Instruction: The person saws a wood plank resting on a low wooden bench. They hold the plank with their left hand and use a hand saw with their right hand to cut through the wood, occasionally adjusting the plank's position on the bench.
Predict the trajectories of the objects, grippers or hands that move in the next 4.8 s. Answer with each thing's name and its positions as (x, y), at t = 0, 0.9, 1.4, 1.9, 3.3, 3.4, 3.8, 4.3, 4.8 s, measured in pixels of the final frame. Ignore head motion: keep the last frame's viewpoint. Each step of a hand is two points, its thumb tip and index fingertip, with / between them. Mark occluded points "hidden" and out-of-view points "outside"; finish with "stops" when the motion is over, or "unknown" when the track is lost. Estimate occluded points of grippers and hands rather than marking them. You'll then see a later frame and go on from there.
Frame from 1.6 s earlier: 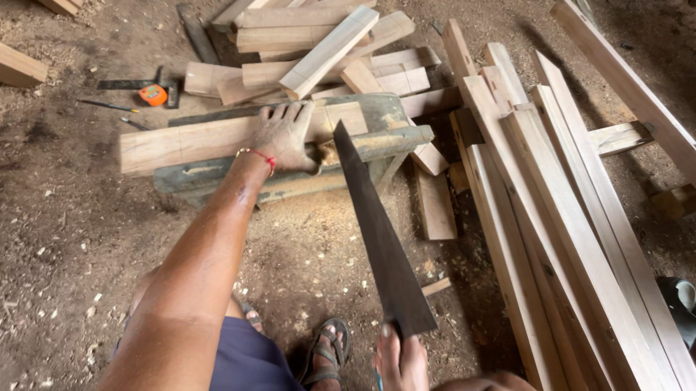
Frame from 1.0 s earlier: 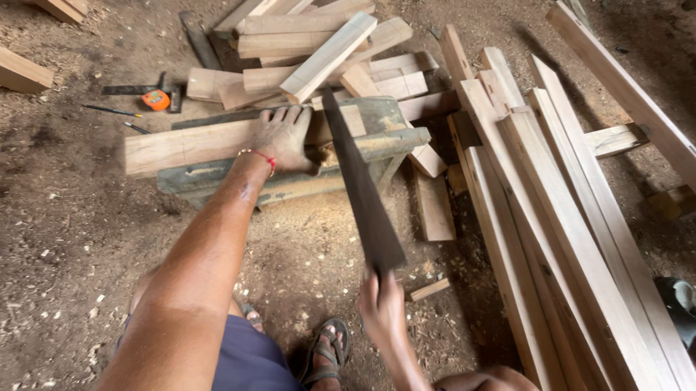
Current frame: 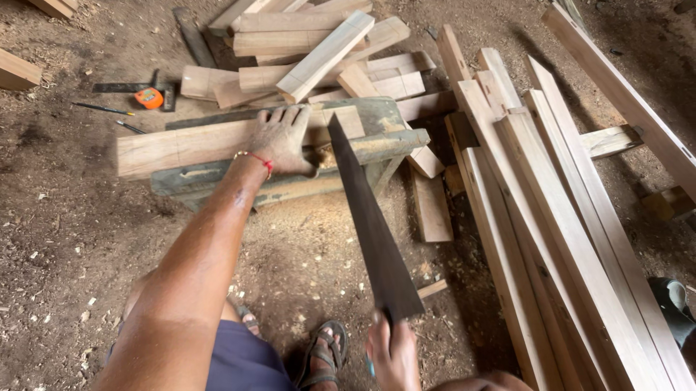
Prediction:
hand saw with dark blade: (376, 239) (375, 226) (370, 217) (406, 245) (401, 240) (403, 240) (404, 245) (393, 227) (380, 219)
left hand: (314, 178)/(303, 108) (318, 179)/(306, 109) (317, 176)/(304, 106) (327, 149)/(307, 103) (327, 144)/(323, 118) (328, 145)/(323, 120) (328, 131)/(324, 111) (316, 128)/(303, 104) (314, 176)/(299, 103)
right hand: (380, 313)/(370, 323) (380, 303)/(373, 314) (379, 290)/(369, 295) (404, 313)/(396, 314) (391, 298)/(387, 294) (391, 298)/(387, 294) (392, 302)/(389, 299) (400, 302)/(391, 306) (388, 290)/(378, 295)

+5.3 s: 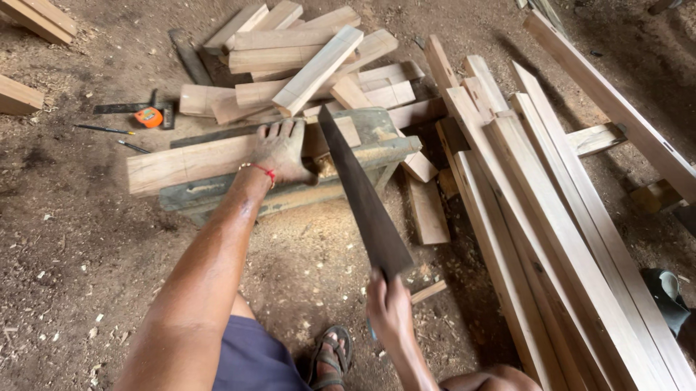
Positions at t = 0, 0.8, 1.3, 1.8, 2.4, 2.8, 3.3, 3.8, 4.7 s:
hand saw with dark blade: (368, 210) (354, 179) (378, 243) (367, 212) (351, 161) (374, 227) (371, 215) (403, 265) (403, 254)
left hand: (317, 187)/(297, 120) (315, 184)/(298, 119) (315, 186)/(299, 120) (315, 184)/(301, 118) (317, 183)/(299, 121) (315, 183)/(301, 117) (317, 185)/(301, 117) (325, 147)/(304, 109) (331, 157)/(318, 131)
right hand: (378, 275)/(370, 280) (366, 241)/(363, 241) (389, 316)/(383, 327) (376, 282)/(369, 283) (362, 221)/(360, 217) (385, 294)/(378, 306) (384, 286)/(373, 289) (408, 338)/(397, 342) (400, 315)/(392, 312)

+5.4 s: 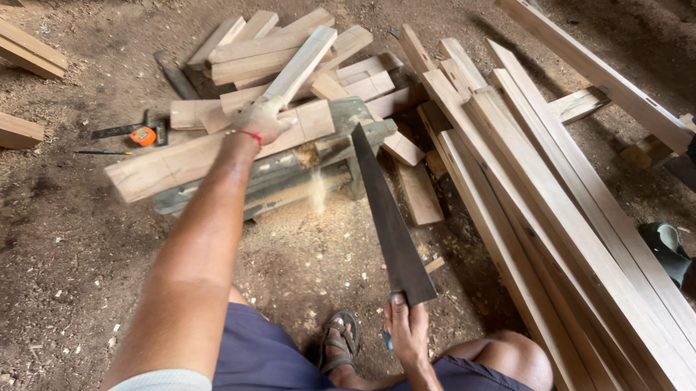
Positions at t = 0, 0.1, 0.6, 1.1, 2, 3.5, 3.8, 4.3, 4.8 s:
hand saw with dark blade: (391, 230) (388, 228) (362, 219) (321, 153) (327, 163) (395, 229) (386, 227) (380, 228) (390, 227)
left hand: (294, 124)/(276, 114) (291, 125)/(276, 117) (300, 175)/(269, 115) (302, 180)/(270, 118) (298, 175)/(270, 119) (298, 147)/(270, 116) (301, 149)/(282, 124) (299, 148)/(279, 137) (294, 119)/(280, 105)
right hand: (399, 297)/(392, 305) (397, 297)/(388, 305) (379, 284)/(371, 296) (337, 209)/(339, 202) (343, 223)/(340, 230) (398, 291)/(393, 301) (390, 287)/(383, 291) (383, 286)/(376, 282) (398, 288)/(388, 297)

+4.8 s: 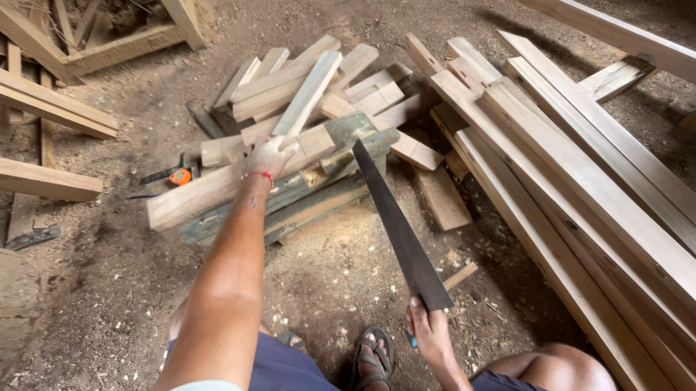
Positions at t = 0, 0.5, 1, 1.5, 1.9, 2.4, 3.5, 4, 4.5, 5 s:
hand saw with dark blade: (403, 239) (367, 228) (338, 197) (368, 239) (320, 170) (340, 203) (396, 231) (397, 231) (385, 229) (378, 230)
pale wood plank with pencil lines: (242, 177) (238, 180) (236, 180) (235, 179) (233, 179) (234, 180) (230, 185) stops
left hand: (297, 145)/(284, 134) (306, 194)/(274, 140) (306, 192)/(272, 141) (304, 192)/(275, 142) (301, 191)/(270, 139) (301, 191)/(270, 139) (294, 166)/(270, 139) (298, 171)/(274, 144) (299, 170)/(285, 151) (293, 169)/(282, 151)
right hand: (417, 301)/(408, 312) (393, 294)/(383, 305) (360, 254)/(357, 254) (386, 302)/(382, 312) (342, 221)/(338, 223) (362, 260)/(358, 264) (414, 295)/(407, 304) (408, 287)/(402, 286) (401, 288)/(399, 277) (393, 290)/(394, 279)

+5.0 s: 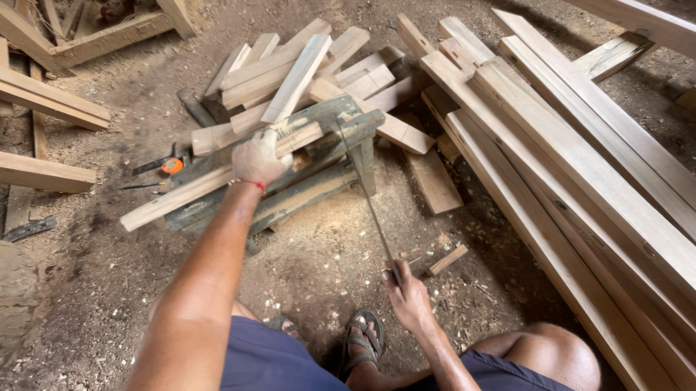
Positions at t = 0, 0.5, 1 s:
hand saw with dark blade: (374, 215) (389, 214) (384, 211)
left hand: (285, 154)/(273, 137) (271, 126)/(264, 126) (293, 160)/(267, 124)
right hand: (389, 274)/(391, 263) (401, 273)/(397, 280) (401, 277)/(393, 283)

